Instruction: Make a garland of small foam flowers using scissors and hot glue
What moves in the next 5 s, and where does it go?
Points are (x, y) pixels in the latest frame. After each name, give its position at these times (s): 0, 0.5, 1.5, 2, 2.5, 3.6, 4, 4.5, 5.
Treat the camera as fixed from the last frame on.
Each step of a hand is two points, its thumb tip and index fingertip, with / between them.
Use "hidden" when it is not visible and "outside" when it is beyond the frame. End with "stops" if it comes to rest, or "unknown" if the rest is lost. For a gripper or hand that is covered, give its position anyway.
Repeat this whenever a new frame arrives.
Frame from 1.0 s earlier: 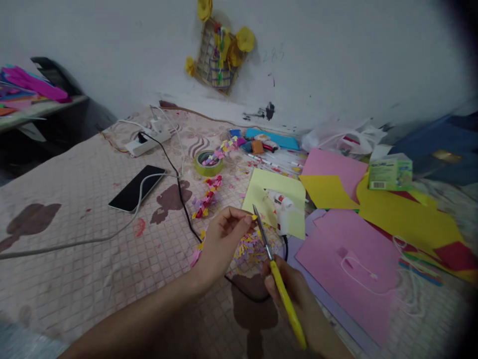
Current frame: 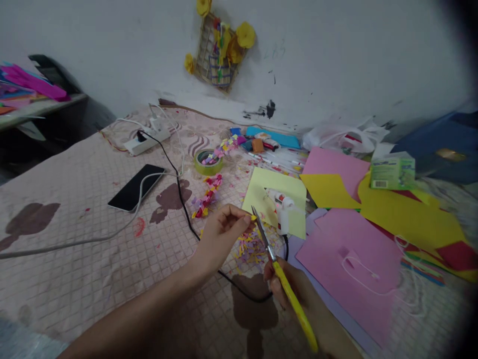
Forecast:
scissors with yellow and red handles: (275, 262) (289, 259) (315, 250) (320, 252) (303, 246) (304, 252) (304, 251) (292, 255) (281, 261)
small yellow foam piece: (253, 217) hidden hidden hidden (272, 241) (275, 257) (274, 247) (260, 212) (255, 209)
left hand: (252, 218)/(250, 221) (236, 218)/(234, 224) (245, 219)/(252, 221) (259, 220)/(260, 220) (263, 241)/(266, 243) (279, 249)/(274, 260) (276, 248)/(268, 250) (259, 213)/(255, 219) (256, 210)/(251, 216)
right hand: (266, 272)/(268, 282) (278, 269)/(276, 277) (309, 263)/(296, 268) (312, 265)/(303, 269) (281, 258)/(281, 251) (279, 259)/(281, 263) (279, 258)/(280, 268) (283, 265)/(273, 266) (270, 263)/(264, 273)

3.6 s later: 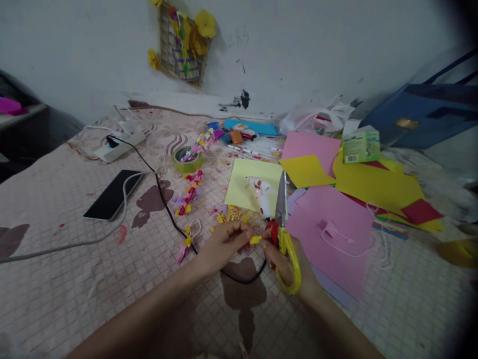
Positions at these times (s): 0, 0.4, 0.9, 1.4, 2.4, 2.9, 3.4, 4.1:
scissors with yellow and red handles: (282, 230) (281, 229) (271, 235) (261, 242) (259, 246) (258, 245) (258, 245) hidden
small yellow foam piece: (255, 239) (252, 230) (234, 199) (229, 197) (232, 200) stops
left hand: (256, 231)/(254, 242) (253, 231)/(248, 234) (233, 199)/(232, 206) stops
right hand: (259, 240)/(262, 244) (259, 239)/(261, 249) (262, 244)/(256, 249) (251, 245)/(248, 256) (247, 258)/(254, 264) unknown

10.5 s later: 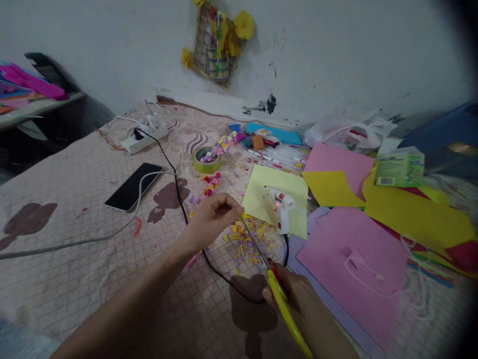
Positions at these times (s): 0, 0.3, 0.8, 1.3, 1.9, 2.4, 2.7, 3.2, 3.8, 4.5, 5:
left hand: (245, 211)/(240, 215) (245, 210)/(240, 214) (245, 209)/(240, 214) (247, 209)/(241, 216) (250, 212)/(244, 218) (253, 214)/(247, 221) (253, 215)/(246, 221) (253, 215)/(246, 220) (251, 217)/(245, 221) (249, 215)/(244, 219) (252, 219)/(247, 223)
right hand: (262, 290)/(267, 291) (261, 290)/(270, 294) (261, 289)/(267, 290) (263, 288)/(271, 295) (264, 283)/(274, 297) (265, 282)/(274, 292) stops

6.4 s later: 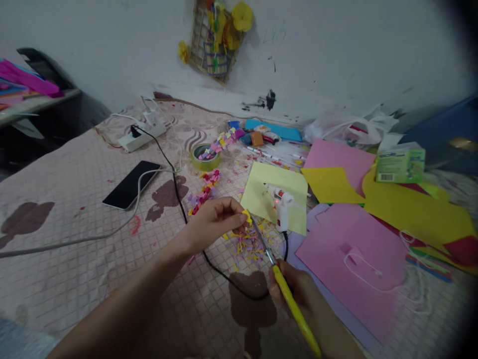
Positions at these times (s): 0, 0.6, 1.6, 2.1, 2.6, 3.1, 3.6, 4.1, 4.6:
scissors with yellow and red handles: (275, 266) (275, 266) (275, 266) (294, 261) (303, 251) (321, 254) (322, 250) (306, 253) (303, 255)
small yellow foam piece: (247, 215) (246, 215) (246, 214) (249, 216) (273, 262) (283, 260) (278, 248) (278, 257) (275, 263)
left hand: (250, 218)/(245, 221) (250, 216)/(243, 219) (250, 215)/(243, 219) (251, 216)/(245, 220) (279, 263)/(269, 264) (283, 260)/(285, 280) (281, 250)/(272, 252) (286, 264)/(277, 260) (284, 267)/(275, 264)
right hand: (261, 284)/(271, 289) (265, 287)/(272, 292) (263, 284)/(270, 289) (277, 275)/(277, 279) (279, 259)/(276, 263) (288, 256)/(289, 264) (294, 252)/(290, 264) (281, 260)/(283, 266) (280, 266)/(282, 272)

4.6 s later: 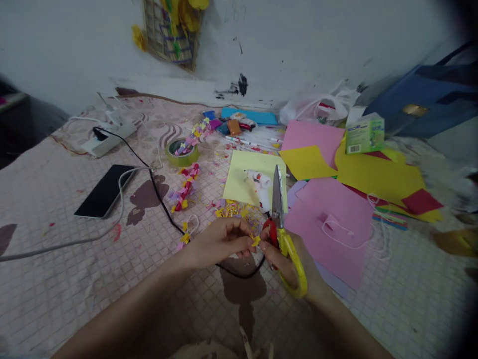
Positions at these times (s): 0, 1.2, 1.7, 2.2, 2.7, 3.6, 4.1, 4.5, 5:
scissors with yellow and red handles: (280, 230) (275, 234) (268, 235) (259, 243) stops
small yellow foam piece: (256, 241) (252, 251) (240, 215) (227, 201) stops
left hand: (262, 243)/(256, 243) (259, 246)/(253, 251) (242, 213)/(237, 218) (228, 200)/(227, 205) (229, 200)/(227, 206) (235, 208)/(231, 206) (232, 202)/(230, 207) (230, 201)/(227, 206) (228, 199)/(225, 205)
right hand: (261, 244)/(263, 249) (257, 250)/(261, 255) (256, 246)/(258, 251) (249, 257)/(257, 260) (249, 261)/(260, 265) (253, 255)/(259, 260) (250, 256)/(260, 260) (252, 259)/(258, 258) (252, 260)/(258, 261)

